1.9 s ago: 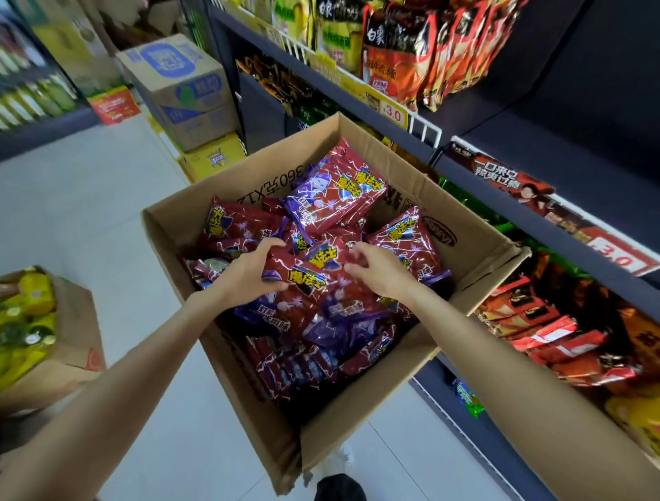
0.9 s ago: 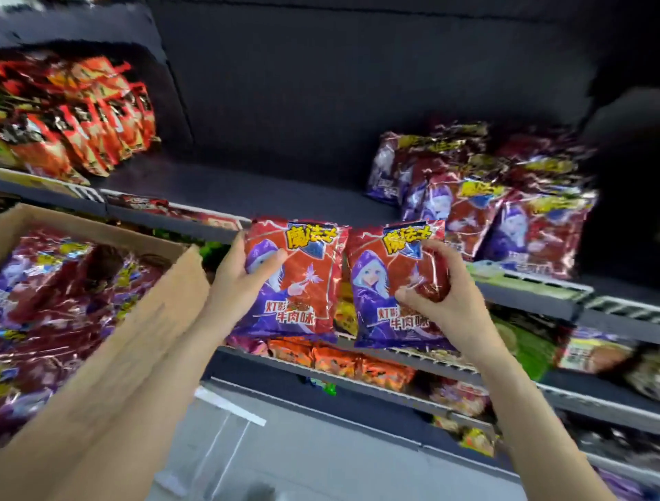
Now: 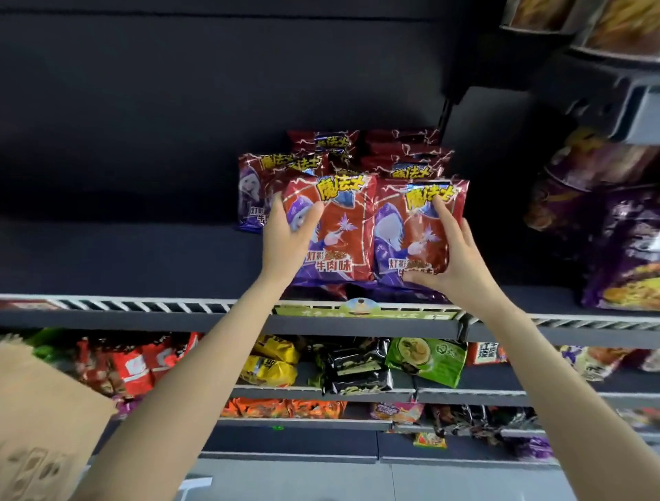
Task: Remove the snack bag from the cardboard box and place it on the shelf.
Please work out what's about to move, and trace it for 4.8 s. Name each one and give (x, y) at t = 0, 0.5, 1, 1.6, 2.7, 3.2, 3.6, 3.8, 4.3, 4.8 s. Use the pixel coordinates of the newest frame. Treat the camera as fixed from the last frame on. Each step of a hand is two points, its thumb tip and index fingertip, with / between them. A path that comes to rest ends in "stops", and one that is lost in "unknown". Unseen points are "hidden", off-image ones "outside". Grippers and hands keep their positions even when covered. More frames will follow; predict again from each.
red and purple snack bag: (330, 229) (335, 254) (329, 253) (308, 262) stops
red and purple snack bag: (418, 232) (415, 248) (415, 253) hidden hidden hidden hidden hidden hidden (282, 215)
red and purple snack bag: outside outside outside outside outside outside outside outside outside (98, 177)
red and purple snack bag: hidden hidden hidden hidden outside outside outside outside (29, 229) (162, 129)
left hand: (319, 200)/(282, 183) (338, 269)/(290, 213) (326, 274)/(271, 212) outside outside outside outside outside outside (93, 189)/(60, 165)
right hand: (403, 275)/(435, 194) (403, 292)/(424, 216) (429, 284)/(439, 253) outside/(11, 428) outside outside outside outside (101, 207)/(94, 190) (207, 123)/(204, 108)

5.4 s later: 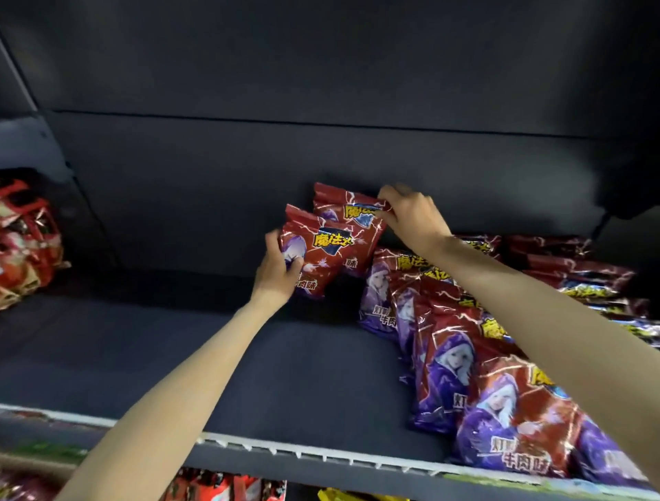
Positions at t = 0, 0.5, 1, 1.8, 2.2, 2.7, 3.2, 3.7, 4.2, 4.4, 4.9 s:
red and purple snack bag: (318, 251) (325, 275) (339, 273) (325, 244) stops
red and purple snack bag: (354, 222) (363, 246) (370, 246) stops
red and purple snack bag: outside outside outside outside outside outside outside outside outside outside (101, 394)
red and purple snack bag: outside outside outside outside outside outside outside outside outside outside (306, 305)
left hand: (299, 256)/(283, 232) (311, 265)/(299, 255) (339, 267)/(302, 232) outside outside outside outside outside outside outside (72, 379)/(68, 347)
right hand: (379, 211)/(383, 196) (383, 233)/(387, 222) (397, 224)/(391, 206) (201, 479)/(202, 470) outside outside outside outside outside outside (341, 267)/(339, 249)

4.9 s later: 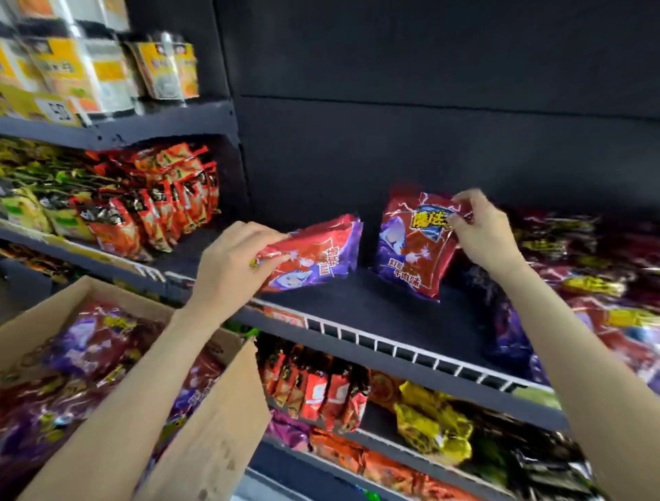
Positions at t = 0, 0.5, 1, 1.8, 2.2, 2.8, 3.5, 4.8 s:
red and purple snack bag: (309, 256) (408, 261) (437, 265) (439, 274) (451, 261) stops
red and purple snack bag: (418, 243) (455, 227) stops
red and purple snack bag: hidden hidden hidden hidden hidden (58, 469) (88, 462) (185, 325)
red and purple snack bag: hidden hidden hidden hidden hidden (50, 414) (76, 413) (342, 277)
left hand: (284, 251)/(279, 235) (404, 244)/(417, 233) (403, 235)/(380, 208) (407, 265)/(396, 236) (300, 304)/(305, 307) outside (88, 454)/(86, 426) (174, 271)/(174, 257)
right hand: (452, 215)/(451, 202) (419, 266)/(435, 209) (449, 260)/(469, 249) (444, 301)/(455, 267) (358, 308)/(356, 308) (92, 410)/(78, 393) (101, 411)/(93, 386) (359, 281)/(381, 242)

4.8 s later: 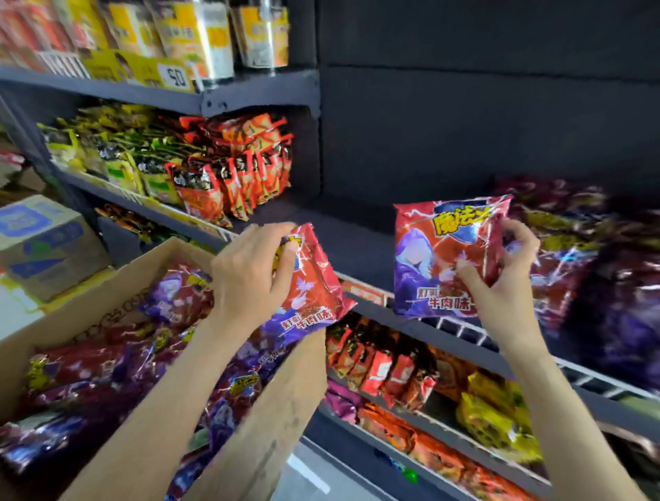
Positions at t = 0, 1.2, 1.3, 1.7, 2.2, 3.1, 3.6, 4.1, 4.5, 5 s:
red and purple snack bag: (301, 289) (493, 260) (484, 261) (544, 279) (544, 271) (577, 256) stops
red and purple snack bag: (449, 258) (584, 289) (584, 289) (471, 265) (461, 248) (558, 310) stops
red and purple snack bag: hidden hidden hidden hidden hidden hidden hidden (142, 357) (165, 356) (108, 327)
red and purple snack bag: hidden hidden hidden hidden hidden hidden hidden (193, 354) (202, 351) (182, 300)
left hand: (288, 236)/(285, 223) (523, 214)/(527, 192) (461, 200)/(460, 180) (478, 247)/(476, 222) (446, 226)/(441, 212) (432, 266)/(437, 266) (138, 425)/(144, 408) (147, 359)/(138, 337) (171, 367)/(158, 351) (97, 310)/(95, 307)
right hand: (464, 263)/(496, 224) (488, 272)/(520, 260) (492, 270)/(525, 255) (540, 291)/(570, 282) (547, 281)/(592, 274) (489, 302)/(484, 286) (238, 348)/(231, 348) (193, 350)/(199, 309) (204, 358)/(215, 322) (187, 292)/(201, 271)

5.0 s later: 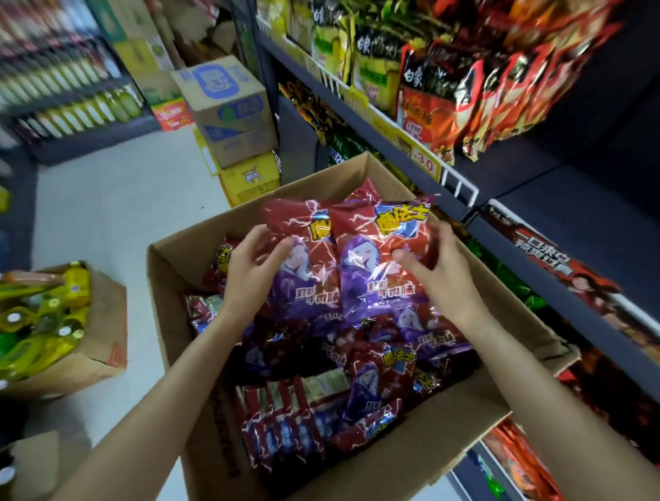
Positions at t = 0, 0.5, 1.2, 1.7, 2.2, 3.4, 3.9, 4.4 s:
red and purple snack bag: (301, 263) (528, 302) outside outside outside hidden hidden hidden
red and purple snack bag: (384, 260) outside hidden outside outside stops
red and purple snack bag: (224, 261) (224, 261) (224, 261) (224, 261) (224, 261) (224, 261) (250, 264) (253, 272)
red and purple snack bag: hidden hidden hidden hidden hidden (310, 296) (321, 292) (331, 299)
left hand: (295, 239)/(293, 234) (530, 244)/(485, 207) outside outside outside (232, 327)/(240, 290) (255, 292)/(265, 272) (232, 243)/(232, 244)
right hand: (393, 253)/(414, 228) outside unknown

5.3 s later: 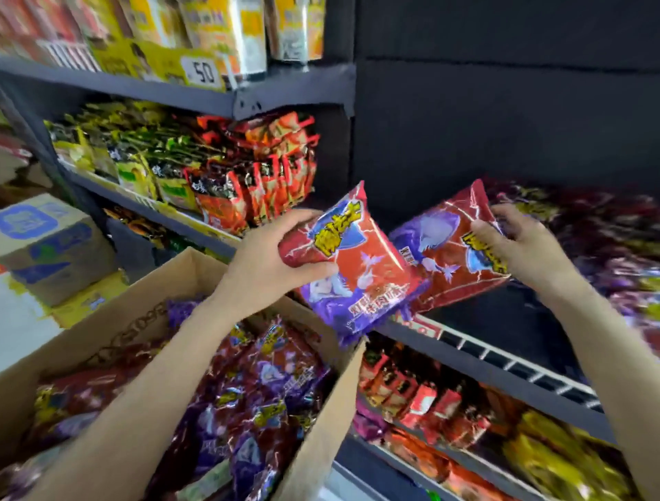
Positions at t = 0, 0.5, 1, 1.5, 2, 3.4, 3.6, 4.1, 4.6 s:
red and purple snack bag: (351, 263) (496, 243) (522, 262) (545, 260) hidden hidden hidden hidden hidden
red and purple snack bag: (454, 253) (539, 247) (539, 211) (539, 211) hidden hidden hidden hidden hidden
red and purple snack bag: hidden hidden hidden hidden (101, 383) (136, 393) (134, 393) (213, 320) (451, 247)
red and purple snack bag: hidden hidden hidden hidden (201, 343) (201, 355) (193, 346) (298, 280) (532, 264)
left hand: (342, 271)/(330, 218) (494, 241)/(501, 201) (521, 247)/(532, 199) (402, 256)/(387, 272) (105, 429)/(111, 409) (109, 396)/(114, 363) (93, 392)/(100, 360) (163, 291)/(163, 266) (446, 208)/(439, 191)
right hand: (470, 221)/(471, 219) (541, 208)/(550, 188) (562, 247)/(564, 217) (433, 249)/(429, 247) (224, 355)/(214, 342) (222, 357)/(208, 326) (207, 336)/(210, 316) (324, 268)/(322, 264) (552, 239)/(549, 220)

